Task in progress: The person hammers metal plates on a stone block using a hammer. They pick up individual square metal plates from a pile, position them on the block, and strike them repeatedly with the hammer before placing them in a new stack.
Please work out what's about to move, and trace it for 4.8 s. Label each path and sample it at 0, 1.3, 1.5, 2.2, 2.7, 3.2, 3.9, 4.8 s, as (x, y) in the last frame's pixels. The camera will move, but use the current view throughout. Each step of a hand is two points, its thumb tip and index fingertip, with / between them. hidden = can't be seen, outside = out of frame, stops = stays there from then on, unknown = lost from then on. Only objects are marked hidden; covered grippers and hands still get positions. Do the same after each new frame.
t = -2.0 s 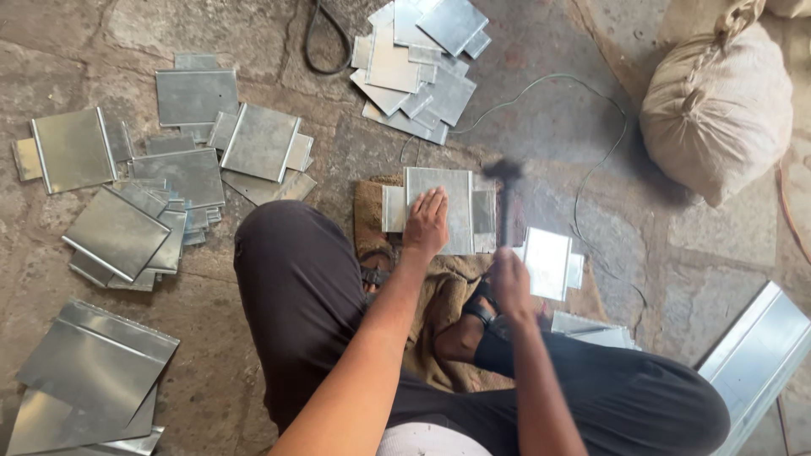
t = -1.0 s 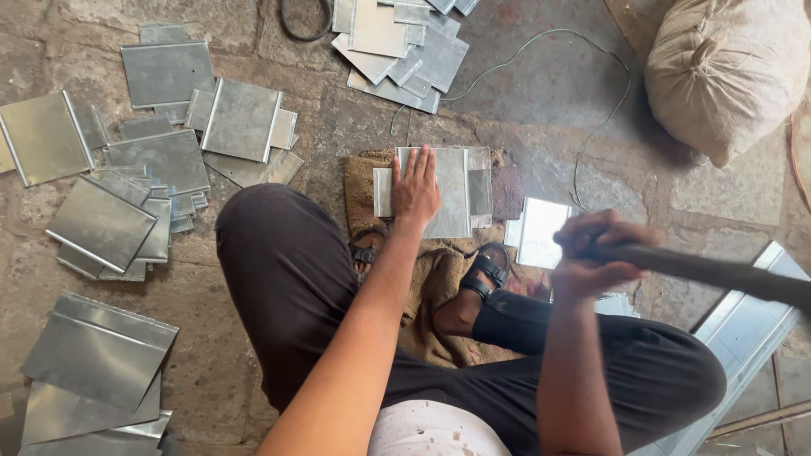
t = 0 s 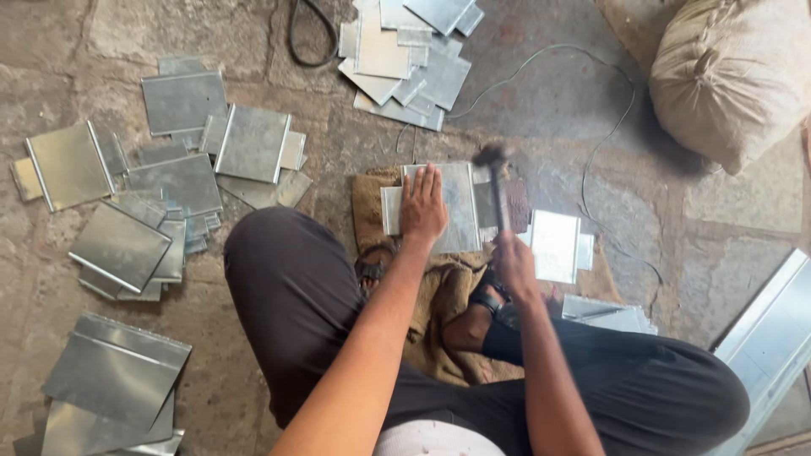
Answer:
dark ball-peen hammer: (499, 194) (500, 188) (537, 184) (505, 201) (536, 213) (519, 235) (484, 238) (480, 233)
square metal plate with side tabs: (440, 208) (443, 209) (443, 211) (444, 197) (443, 196) (441, 193) (402, 170) (414, 182)
left hand: (441, 197)/(437, 165) (445, 196)/(442, 166) (443, 193)/(441, 165) (445, 184)/(441, 152) (440, 178)/(439, 149) (446, 177)/(437, 146) (388, 142)/(358, 134) (389, 181)/(378, 188)
right hand: (507, 235)/(495, 248) (504, 221)/(489, 235) (516, 227)/(504, 241) (511, 251)/(503, 269) (523, 264)/(510, 279) (512, 276)/(504, 289) (479, 270)/(480, 281) (472, 257)/(469, 259)

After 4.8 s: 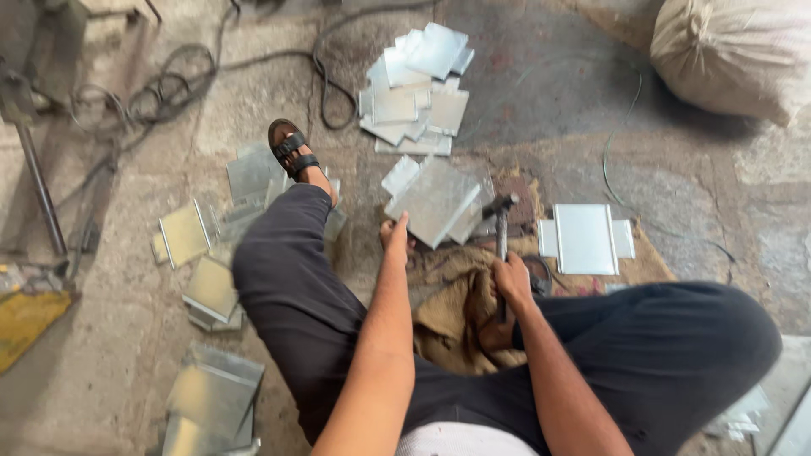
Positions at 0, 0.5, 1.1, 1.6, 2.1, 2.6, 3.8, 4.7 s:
dark ball-peen hammer: (502, 237) (506, 238) (496, 238) (496, 242) (561, 204) (511, 229) (507, 209) (515, 241)
square metal plate with side tabs: (432, 201) (440, 199) (445, 212) (448, 205) (437, 209) (437, 207) (439, 209) (445, 192)
left hand: (409, 204)/(403, 213) (403, 185)/(395, 198) (438, 235)/(413, 250) (413, 193)/(382, 181) (408, 213)/(383, 201) (408, 209)/(383, 195) (408, 210)/(385, 198) (428, 198)/(394, 179)
right hand: (498, 260)/(497, 264) (502, 265)/(505, 272) (503, 262)/(500, 281) (502, 267)/(499, 287) (551, 244)/(538, 263) (519, 257)/(514, 275) (517, 222)/(516, 242) (521, 263)/(518, 285)

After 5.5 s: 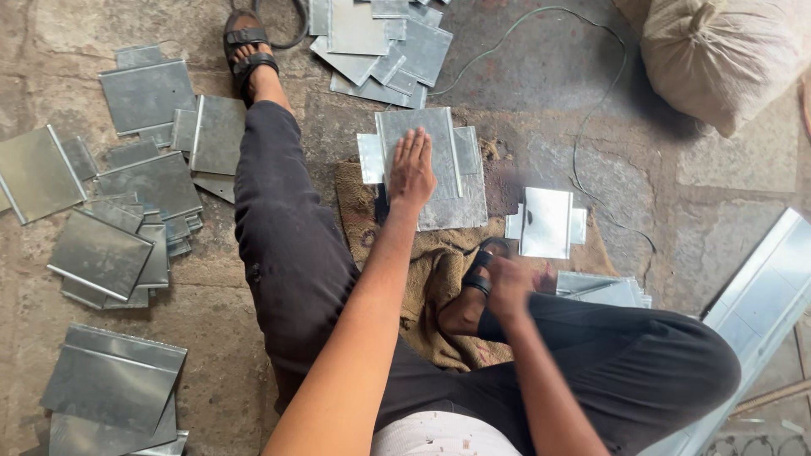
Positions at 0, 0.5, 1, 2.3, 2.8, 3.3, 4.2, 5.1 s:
dark ball-peen hammer: (583, 273) (730, 355) (738, 209) (581, 147) (471, 211) (681, 318) (480, 195) (712, 160)
square metal plate with side tabs: (418, 155) (419, 153) (417, 151) (416, 149) (416, 159) (416, 162) (421, 170) (424, 178)
left hand: (423, 156)/(428, 125) (424, 157)/(418, 122) (422, 155)/(417, 120) (420, 156)/(419, 119) (423, 161)/(424, 137) (424, 162)/(421, 127) (427, 173)/(427, 142) (422, 170)/(428, 150)
right hand: (505, 260)/(492, 266) (663, 337)/(622, 284) (648, 258)/(609, 254) (565, 210)/(548, 223) (482, 239)/(488, 243) (607, 288)/(579, 250) (490, 232)/(483, 250) (615, 231)/(587, 228)

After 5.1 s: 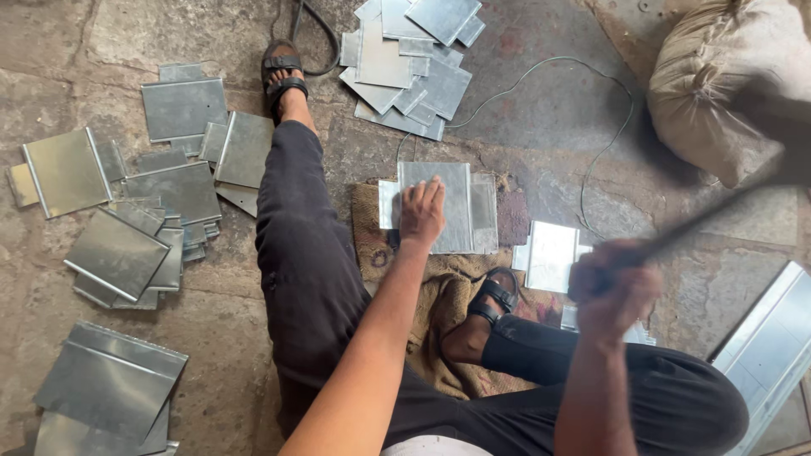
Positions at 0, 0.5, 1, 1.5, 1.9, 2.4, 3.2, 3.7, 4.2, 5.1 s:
dark ball-peen hammer: (716, 209) (516, 202) (539, 237) (744, 332) (504, 202) (499, 221) (508, 208) (579, 232) (492, 208) (498, 222)
left hand: (435, 199)/(442, 180) (441, 202)/(445, 183) (435, 205)/(442, 175) (437, 204)/(443, 180) (440, 204)/(445, 180) (439, 206)/(446, 185) (438, 208)/(440, 186) (439, 214)/(439, 190) (441, 215)/(441, 186) (439, 188)/(440, 158)
right hand: (622, 270)/(595, 265) (525, 253)/(514, 271) (523, 260)/(518, 259) (673, 321)/(645, 278) (518, 252)/(502, 270) (514, 251)/(502, 260) (510, 246)/(497, 263) (538, 240)/(528, 247) (500, 233)/(496, 244) (504, 254)/(499, 261)

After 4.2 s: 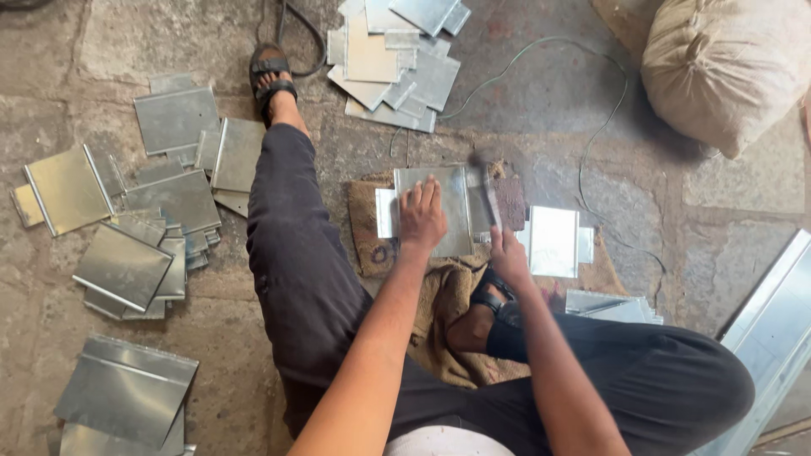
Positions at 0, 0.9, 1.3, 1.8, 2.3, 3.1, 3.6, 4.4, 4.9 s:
dark ball-peen hammer: (489, 196) (496, 210) (682, 287) (683, 237) (550, 213) (492, 242) (484, 229) (507, 234) (513, 232)
square metal plate with side tabs: (432, 212) (431, 185) (432, 185) (428, 183) (426, 182) (425, 181) (421, 177) (437, 202) (435, 216)
left hand: (438, 206)/(437, 177) (435, 179)/(433, 149) (436, 181)/(434, 152) (434, 181)/(430, 151) (432, 182)/(427, 151) (432, 181)/(426, 149) (371, 159)/(355, 158) (422, 252)/(436, 231) (406, 187)/(378, 176)
right hand: (499, 221)/(496, 231) (503, 241)/(499, 249) (597, 290)/(578, 263) (607, 276)/(579, 274) (548, 264)/(529, 281) (496, 265)/(489, 281) (486, 254)/(482, 275) (504, 251)/(489, 267) (502, 255)/(495, 271)

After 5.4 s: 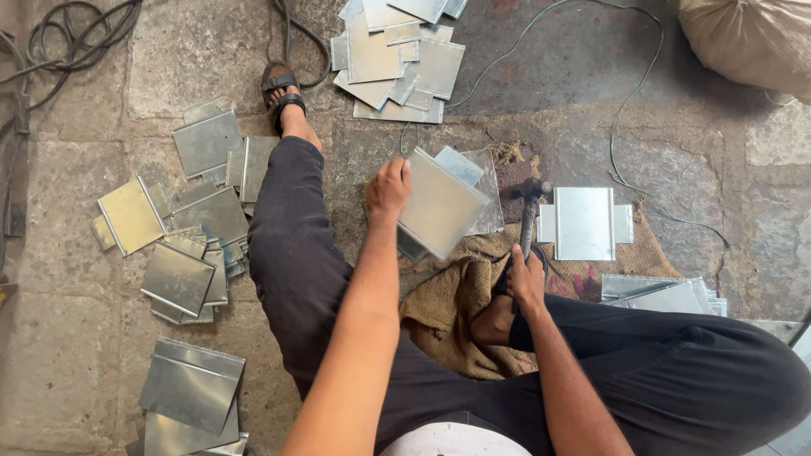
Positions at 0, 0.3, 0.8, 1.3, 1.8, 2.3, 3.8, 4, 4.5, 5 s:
dark ball-peen hammer: (527, 219) (524, 220) (525, 212) (588, 272) (747, 295) (580, 172) (754, 260) (506, 208) (712, 253) (670, 144)
square metal plate with side tabs: (437, 204) (439, 183) (440, 186) (439, 179) (440, 178) (439, 179) (446, 194) (447, 196) (448, 206) (449, 208)
left hand: (407, 156)/(403, 160) (452, 138)/(445, 129) (441, 156)/(424, 131) (444, 150)/(431, 126) (445, 149)/(432, 124) (442, 151)/(429, 125) (451, 173)/(444, 145) (454, 181)/(446, 152) (455, 189)/(450, 161) (456, 188)/(451, 159)
right hand: (517, 246)/(516, 262) (514, 246)/(512, 264) (515, 243)/(513, 257) (556, 279)/(550, 269) (640, 295)/(620, 273) (570, 238)/(556, 246) (632, 278)/(615, 244) (519, 234)/(521, 232) (594, 254)/(576, 238) (612, 223)/(585, 225)

